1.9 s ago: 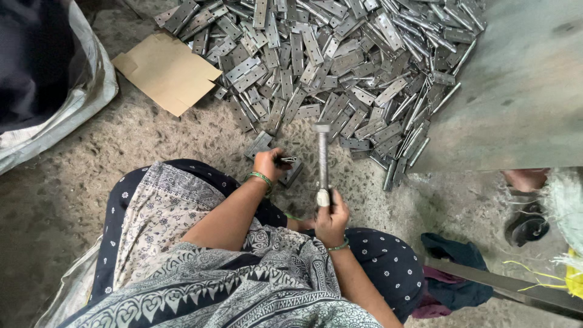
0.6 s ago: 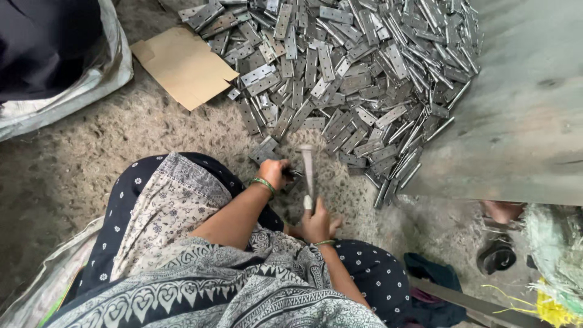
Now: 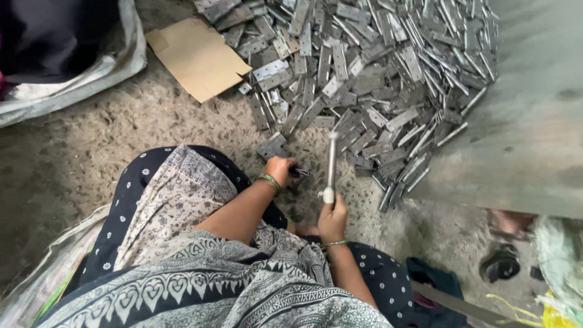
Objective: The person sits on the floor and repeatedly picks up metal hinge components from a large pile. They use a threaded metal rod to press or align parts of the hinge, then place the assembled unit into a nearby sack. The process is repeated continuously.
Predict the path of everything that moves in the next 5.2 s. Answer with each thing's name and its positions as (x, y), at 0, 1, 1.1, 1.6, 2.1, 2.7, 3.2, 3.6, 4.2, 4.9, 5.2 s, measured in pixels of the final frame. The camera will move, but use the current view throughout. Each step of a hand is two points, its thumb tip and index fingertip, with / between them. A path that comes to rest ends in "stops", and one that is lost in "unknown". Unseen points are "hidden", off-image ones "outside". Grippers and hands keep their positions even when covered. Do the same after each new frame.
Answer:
long threaded steel bolt: (332, 169) (345, 172) (360, 177) (359, 180) (353, 182) (358, 173) (343, 172) (340, 172) (314, 168) (337, 169) (323, 178)
steel hinge: (298, 171) (297, 168) (302, 167) (315, 185) (324, 175) (323, 170) (317, 187) (314, 190) (273, 147) outside hidden
left hand: (294, 174)/(295, 168) (294, 174)/(290, 168) (300, 174)/(297, 167) (307, 182)/(321, 176) (328, 192)/(327, 182) (321, 168)/(327, 162) (323, 188)/(310, 174) (320, 191)/(309, 175) (285, 144)/(282, 137) outside (123, 68)/(107, 47)
right hand: (326, 196)/(326, 193) (345, 200)/(337, 201) (351, 206)/(340, 209) (341, 199)/(335, 206) (334, 202)/(333, 207) (343, 199)/(336, 195) (325, 201)/(326, 193) (321, 204)/(324, 194) (310, 196)/(310, 195) (311, 168)/(305, 167) (312, 191)/(308, 193)

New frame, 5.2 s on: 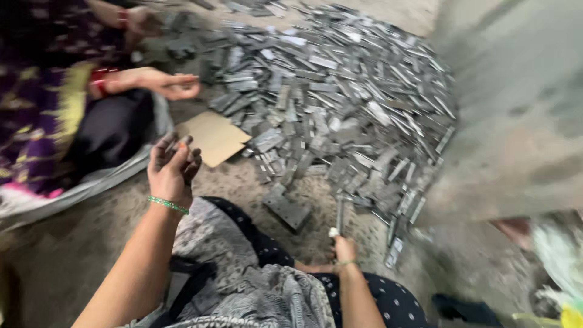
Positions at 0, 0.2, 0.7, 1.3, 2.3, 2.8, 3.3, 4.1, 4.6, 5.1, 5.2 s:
long threaded steel bolt: (341, 219) (337, 223) (350, 216) (353, 222) stops
steel hinge: hidden hidden hidden (414, 213) (344, 202) (320, 220) (314, 220) (311, 216) (319, 206) (316, 227) (318, 229)
left hand: (182, 148)/(173, 138) (278, 173)/(275, 166) (299, 209)/(298, 201) (300, 211)/(301, 203) (302, 208)/(300, 201) (301, 204)/(298, 197) (301, 215)/(296, 206) (313, 216)/(307, 200) (300, 192)/(299, 185) (297, 201)/(295, 194) (296, 201)/(294, 195)
right hand: (335, 234)/(332, 237) (332, 239)/(338, 242) (365, 230)/(368, 222) (396, 219)/(414, 215) (357, 217)/(346, 210) (326, 234)/(324, 225) (320, 231)/(320, 224) (316, 231)/(314, 225) (322, 228)/(321, 220) (320, 233)/(319, 232) (322, 231)/(319, 230)

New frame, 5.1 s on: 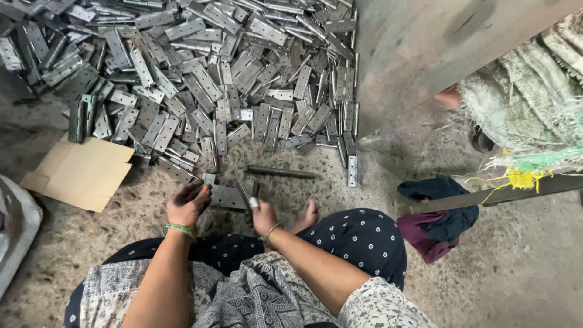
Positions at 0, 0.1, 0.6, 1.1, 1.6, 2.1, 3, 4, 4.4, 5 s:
steel hinge: (247, 195) (250, 196) (240, 190) (243, 184) (223, 187) (227, 192) (193, 192) (193, 183) (199, 187) (190, 184)
steel hinge: (353, 171) (353, 171) (353, 171) (353, 171) (353, 171) (353, 171) hidden (335, 147) (256, 158) (253, 182)
left hand: (206, 189)/(202, 181) (206, 189)/(202, 182) (212, 189)/(206, 182) (214, 190)/(208, 182) (227, 193)/(219, 186) (224, 194)/(218, 184) (202, 186)/(200, 176) (203, 175)/(200, 168) (208, 176)/(205, 169) (201, 177)/(196, 173)
right hand: (254, 198)/(252, 197) (254, 195)/(252, 195) (251, 200)/(251, 193) (250, 197)/(249, 192) (238, 204)/(236, 197) (248, 197)/(247, 188) (315, 149)/(321, 136) (340, 145)/(336, 146) (271, 157)/(260, 156) (259, 186)/(257, 181)

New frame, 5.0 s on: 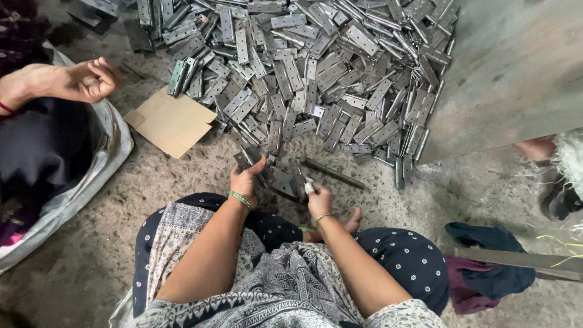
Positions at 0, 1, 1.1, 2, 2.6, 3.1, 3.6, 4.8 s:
steel hinge: (251, 165) (243, 173) (246, 171) (258, 169) (263, 172) (261, 174) (248, 165) (250, 155)
steel hinge: (303, 179) (297, 173) (294, 173) (279, 177) (287, 181) (292, 176) (274, 165) (279, 154)
left hand: (263, 161)/(259, 156) (254, 162)/(255, 160) (260, 166)/(259, 163) (281, 178)/(266, 166) (280, 183)/(275, 168) (271, 169)/(268, 162) (270, 169)/(267, 160) (265, 154)/(264, 149)
right hand: (307, 185)/(307, 180) (302, 190)/(298, 186) (300, 189)/(298, 186) (293, 191)/(293, 179) (302, 193)/(294, 188) (303, 182)/(298, 180) (309, 185)/(308, 172) (382, 157)/(376, 155)

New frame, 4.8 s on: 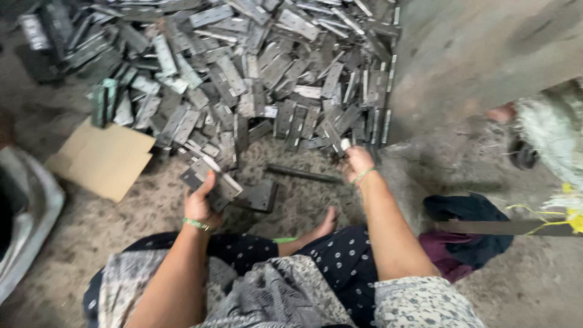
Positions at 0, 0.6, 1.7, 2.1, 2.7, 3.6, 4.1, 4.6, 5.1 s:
steel hinge: (197, 180) (189, 193) (193, 187) (191, 187) (195, 193) (215, 193) hidden hidden hidden
steel hinge: (219, 180) (212, 187) (203, 177) (204, 179) (210, 186) (230, 187) hidden hidden hidden
steel hinge: (333, 138) (270, 185) (255, 181) (273, 173) (273, 186) (256, 189) (212, 197) (210, 196) (211, 188)
left hand: (213, 176)/(211, 169) (207, 183)/(205, 176) (214, 178)/(207, 174) (212, 181)/(202, 176) (220, 188)/(211, 181) (240, 202)/(231, 187) (215, 190)/(230, 187) (227, 193)/(218, 179) (222, 191)/(216, 177)
right hand: (342, 147)/(335, 146) (278, 193)/(277, 186) (264, 181)/(264, 177) (280, 192)/(276, 187) (281, 193)/(284, 190) (278, 199)/(271, 197) (238, 240)/(228, 224) (356, 141)/(363, 136) (365, 135)/(374, 128)

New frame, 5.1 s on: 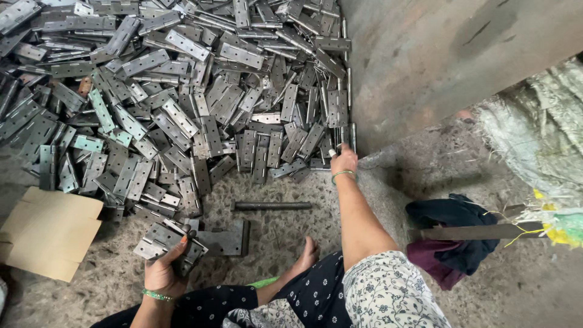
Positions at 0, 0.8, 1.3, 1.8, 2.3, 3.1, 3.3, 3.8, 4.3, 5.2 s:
steel hinge: (169, 245) (185, 238) (163, 244) (160, 248) (162, 247) (162, 253) (163, 249) (160, 251) (176, 242) (182, 244)
steel hinge: (339, 138) (277, 166) (249, 204) (238, 211) (248, 231) (246, 219) (238, 213) (243, 220) (220, 223) (208, 241)
left hand: (182, 246)/(175, 231) (195, 239)/(191, 228) (177, 240)/(167, 232) (173, 240)/(163, 232) (174, 241)/(163, 234) (173, 244)/(163, 238) (176, 242)/(166, 236) (176, 243)/(165, 237) (201, 245)/(171, 232) (213, 249)/(182, 230)
right hand: (333, 154)/(341, 145) (293, 177)/(285, 172) (263, 219)/(248, 207) (250, 226)/(240, 221) (248, 234)/(247, 227) (255, 225)/(258, 231) (251, 231)/(252, 227) (251, 233)/(249, 231) (240, 239)/(235, 230) (229, 251)/(224, 241)

